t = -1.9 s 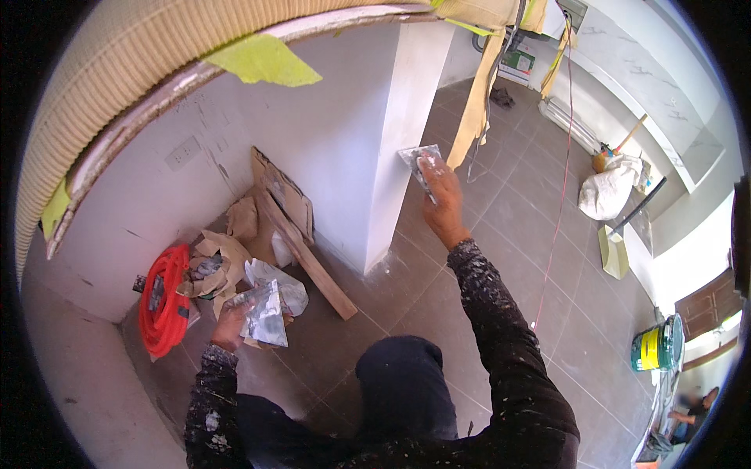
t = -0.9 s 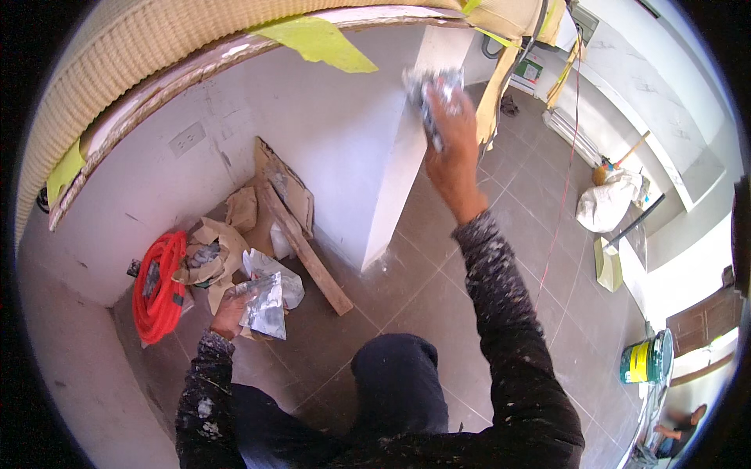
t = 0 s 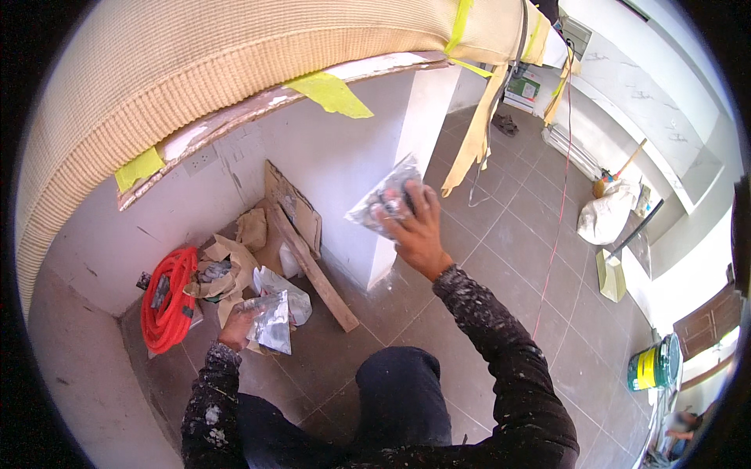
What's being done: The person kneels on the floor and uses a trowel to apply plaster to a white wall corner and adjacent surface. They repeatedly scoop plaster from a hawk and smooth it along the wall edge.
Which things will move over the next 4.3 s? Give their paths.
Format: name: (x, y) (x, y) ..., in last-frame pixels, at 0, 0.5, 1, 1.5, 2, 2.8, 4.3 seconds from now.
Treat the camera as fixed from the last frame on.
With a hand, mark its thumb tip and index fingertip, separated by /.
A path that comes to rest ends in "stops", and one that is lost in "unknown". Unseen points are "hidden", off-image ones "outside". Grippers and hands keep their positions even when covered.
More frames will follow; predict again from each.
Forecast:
plaster-covered metal scraper: (388, 200) (424, 133) (460, 83) (439, 164) (426, 199) (433, 185) (429, 145)
right hand: (394, 208)/(374, 195) (426, 168)/(414, 128) (470, 119)/(460, 77) (441, 189)/(439, 155) (428, 216)/(432, 179) (433, 203)/(437, 183) (424, 187)/(418, 150)

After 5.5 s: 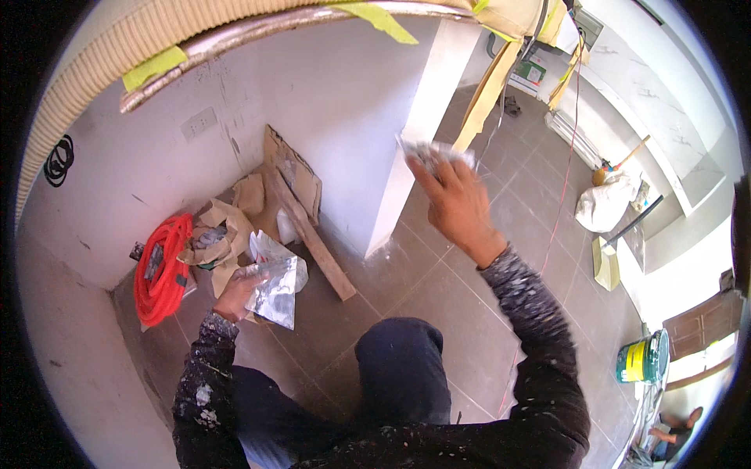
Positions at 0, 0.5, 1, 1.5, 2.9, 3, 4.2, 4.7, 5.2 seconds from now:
plaster-covered metal scraper: (435, 156) (375, 223) (406, 239) (417, 241) (419, 209) (412, 217) (450, 123) (371, 230) (417, 180)
shiny wide metal scraper: (271, 291) (274, 273) (303, 232) (336, 268) (277, 270) (276, 271) (284, 274) stops
left hand: (268, 277)/(274, 272) (260, 260)/(273, 252) (281, 235)/(294, 219) (326, 282)/(340, 260) (274, 272)/(276, 264) (274, 272)/(276, 264) (283, 270)/(287, 266) stops
right hand: (433, 194)/(410, 161) (384, 245)/(368, 223) (413, 248)/(401, 228) (433, 237)/(420, 231) (437, 195)/(428, 193) (429, 200)/(421, 199) (468, 124)/(456, 118) (374, 233)/(379, 218) (428, 168)/(420, 166)

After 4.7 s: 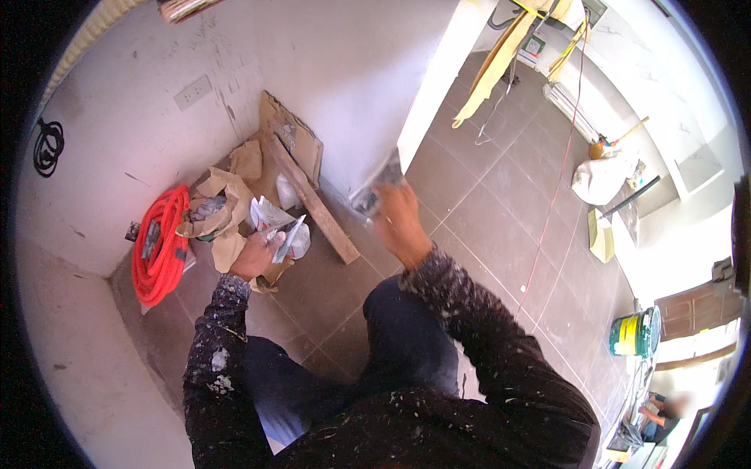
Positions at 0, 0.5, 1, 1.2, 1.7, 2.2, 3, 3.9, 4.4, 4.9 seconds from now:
plaster-covered metal scraper: (377, 190) (423, 141) (463, 122) (432, 149) (390, 173) (423, 150) (424, 163) (447, 138) (452, 96) (416, 162)
right hand: (380, 193)/(384, 178) (434, 129)/(426, 127) (474, 123)/(465, 115) (431, 153)/(435, 145) (386, 185)/(397, 169) (430, 154)/(425, 151) (431, 154)/(426, 154) (442, 145)/(444, 137) (437, 113)/(459, 83) (417, 165)/(418, 163)

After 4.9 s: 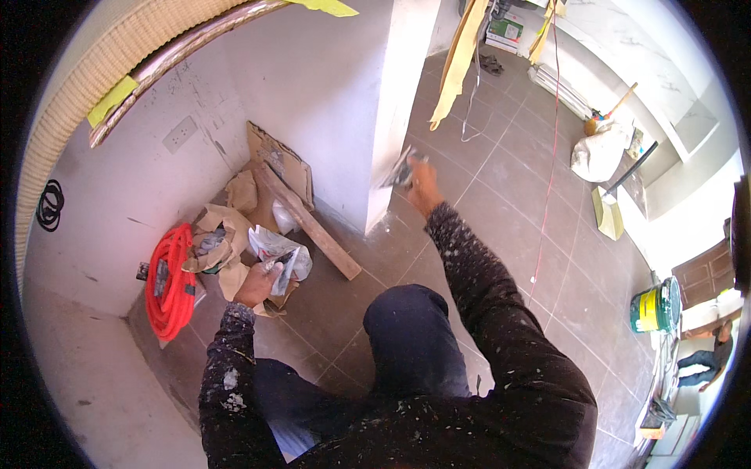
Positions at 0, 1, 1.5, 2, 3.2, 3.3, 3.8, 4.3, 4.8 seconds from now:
plaster-covered metal scraper: (402, 170) (402, 137) (324, 232) (390, 72) (374, 205) (331, 250) (373, 232) (405, 212) (399, 167)
shiny wide metal scraper: (282, 271) (288, 265) (323, 255) (288, 247) (315, 250) (320, 230) (337, 222) (288, 274) (277, 260)
left hand: (282, 267)/(285, 261) (286, 260)/(290, 257) (289, 242)/(304, 231) (261, 243)/(273, 230) (291, 241)/(305, 231) (293, 241)/(308, 230) (335, 253)/(323, 207) (296, 278)/(298, 260) (281, 266)/(281, 252)
right hand: (404, 173)/(405, 171) (411, 123)/(406, 123) (370, 252)/(332, 229) (391, 127)/(383, 99) (401, 228)/(380, 199) (376, 264)/(343, 244) (394, 226)/(374, 218) (413, 211)/(407, 203) (404, 167)/(402, 160)

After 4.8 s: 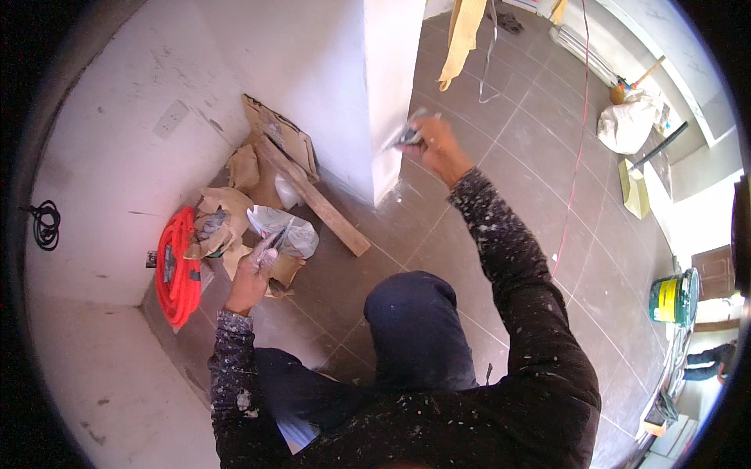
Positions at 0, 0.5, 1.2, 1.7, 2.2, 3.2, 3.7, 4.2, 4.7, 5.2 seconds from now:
plaster-covered metal scraper: (407, 134) (403, 174) (403, 174) (437, 111) (373, 194) (406, 188) (381, 220) (394, 147) (389, 191) (392, 202)
right hand: (413, 133)/(410, 126) (392, 191)/(396, 169) (399, 190)/(404, 171) (441, 114)/(433, 108) (365, 199)/(369, 200) (406, 185)/(406, 181) (377, 237)/(379, 224) (402, 135)/(400, 136) (384, 191)/(382, 189) (407, 199)/(395, 194)

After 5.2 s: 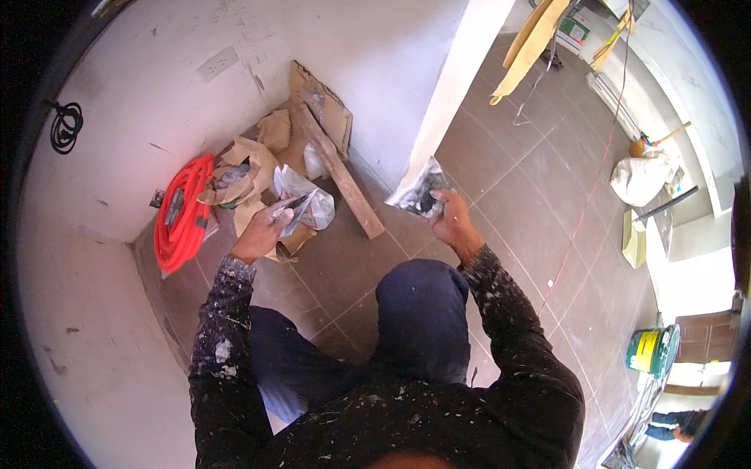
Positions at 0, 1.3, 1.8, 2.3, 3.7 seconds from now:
plaster-covered metal scraper: (420, 192) (397, 205) (442, 132) (411, 188) (456, 146)
shiny wide metal scraper: (292, 211) (325, 213) (315, 202) (368, 197) (273, 214)
left hand: (293, 213)/(296, 203) (296, 197)/(315, 186) (284, 194)/(301, 182) (363, 220)/(367, 181) (268, 220)/(269, 209)
right hand: (435, 192)/(423, 186) (410, 217)/(393, 199) (454, 123)/(448, 123) (419, 195)/(413, 180) (455, 152)/(457, 144)

